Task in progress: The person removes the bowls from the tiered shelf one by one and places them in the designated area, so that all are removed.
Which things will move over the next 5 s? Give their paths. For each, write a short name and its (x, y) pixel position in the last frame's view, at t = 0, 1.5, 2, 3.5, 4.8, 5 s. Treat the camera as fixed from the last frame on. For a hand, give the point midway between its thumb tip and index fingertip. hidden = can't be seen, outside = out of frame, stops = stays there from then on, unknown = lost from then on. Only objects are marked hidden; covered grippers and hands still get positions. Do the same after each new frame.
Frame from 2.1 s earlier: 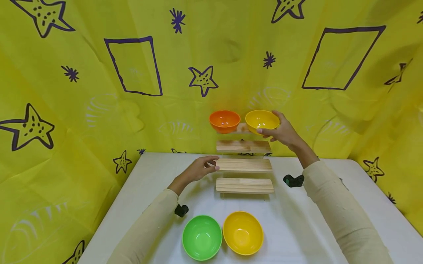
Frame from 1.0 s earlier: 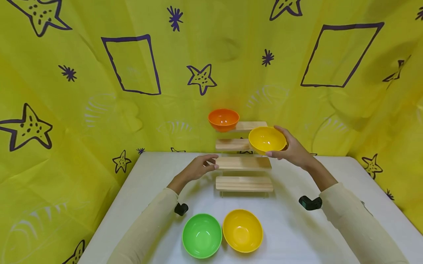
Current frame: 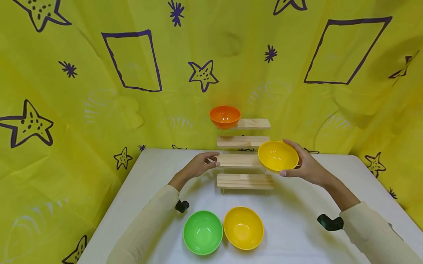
yellow plastic bowl: (278, 157) (286, 176) (288, 183) (290, 207) (284, 223) (284, 223)
right hand: (286, 156) (293, 176) (294, 184) (297, 207) (290, 221) (290, 222)

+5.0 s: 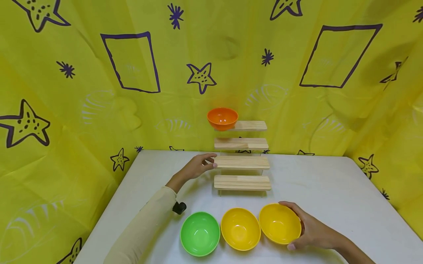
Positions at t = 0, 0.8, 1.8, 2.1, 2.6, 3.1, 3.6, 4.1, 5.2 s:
right hand: (286, 222) (287, 223) (296, 213) (300, 194) (283, 168) (267, 148) (252, 134) (242, 127) (232, 117)

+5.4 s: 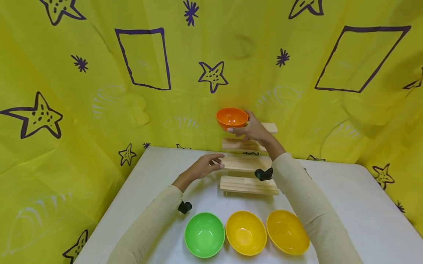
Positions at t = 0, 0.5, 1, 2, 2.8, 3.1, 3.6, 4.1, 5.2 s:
orange plastic bowl: (232, 119) (232, 119) (233, 119) (243, 124) (256, 135) (261, 142) (267, 150) (275, 159) (286, 173)
right hand: (239, 119) (239, 116) (239, 116) (251, 123) (264, 135) (268, 141) (274, 150) (283, 159) (294, 174)

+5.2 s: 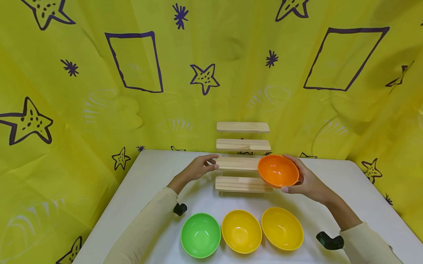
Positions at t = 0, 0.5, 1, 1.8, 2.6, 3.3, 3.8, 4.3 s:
orange plastic bowl: (278, 171) (286, 178) (296, 186) (311, 200) (320, 215) (320, 220) stops
right hand: (286, 172) (294, 178) (304, 187) (319, 200) (327, 213) (328, 220) (328, 222) (328, 224)

